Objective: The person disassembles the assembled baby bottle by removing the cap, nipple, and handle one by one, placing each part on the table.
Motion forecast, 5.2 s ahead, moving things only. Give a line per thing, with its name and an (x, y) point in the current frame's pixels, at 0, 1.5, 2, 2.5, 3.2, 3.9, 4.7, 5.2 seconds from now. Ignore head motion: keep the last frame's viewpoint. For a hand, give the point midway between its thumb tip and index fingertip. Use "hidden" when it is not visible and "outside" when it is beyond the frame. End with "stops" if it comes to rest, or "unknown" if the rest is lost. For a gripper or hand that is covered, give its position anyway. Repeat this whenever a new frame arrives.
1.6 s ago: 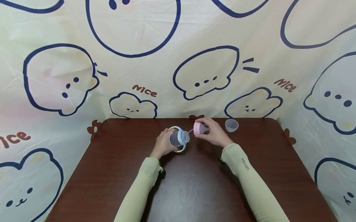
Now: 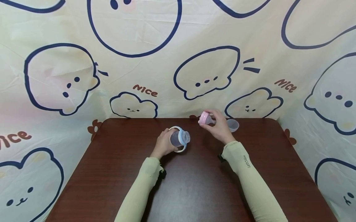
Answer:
pink nipple collar with straw: (205, 118) (205, 121) (208, 122) stops
right hand: (199, 118) (199, 120) (202, 121) stops

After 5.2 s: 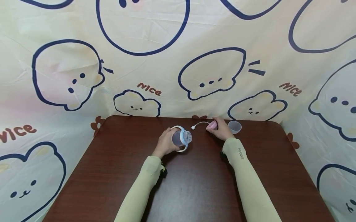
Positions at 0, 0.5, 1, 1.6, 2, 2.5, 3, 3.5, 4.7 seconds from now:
blue and white bottle handle: (184, 138) (184, 137) (184, 138) (184, 136) (183, 137) (183, 136) (185, 135) (185, 135) (189, 133)
right hand: (207, 123) (206, 121) (192, 119) (179, 134) (177, 135) (177, 135) (179, 134) (179, 134) (184, 132)

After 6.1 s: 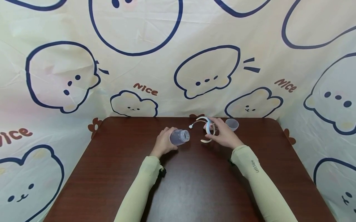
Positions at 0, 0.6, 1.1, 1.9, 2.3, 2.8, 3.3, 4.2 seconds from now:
blue and white bottle handle: (209, 128) (223, 127) (233, 127) (242, 128) (244, 130) (246, 130) (249, 131) (253, 131)
right hand: (203, 126) (218, 126) (228, 126) (238, 127) (240, 129) (242, 129) (245, 130) (247, 129)

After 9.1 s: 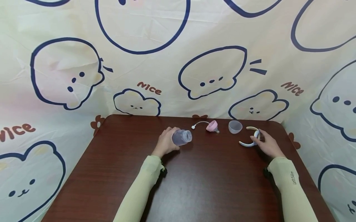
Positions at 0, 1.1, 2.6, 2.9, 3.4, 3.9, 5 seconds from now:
right hand: (252, 132) (252, 132) (252, 124) (241, 120) (212, 122) (185, 132) (183, 138)

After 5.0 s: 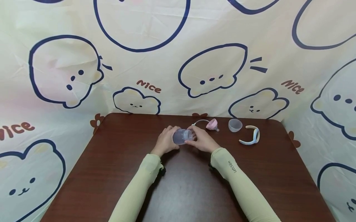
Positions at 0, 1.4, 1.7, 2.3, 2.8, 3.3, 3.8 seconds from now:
clear baby bottle body: (182, 136) (193, 134) (196, 135) (197, 135) stops
left hand: (177, 139) (190, 136) (194, 137) (196, 137) stops
right hand: (182, 136) (192, 129) stops

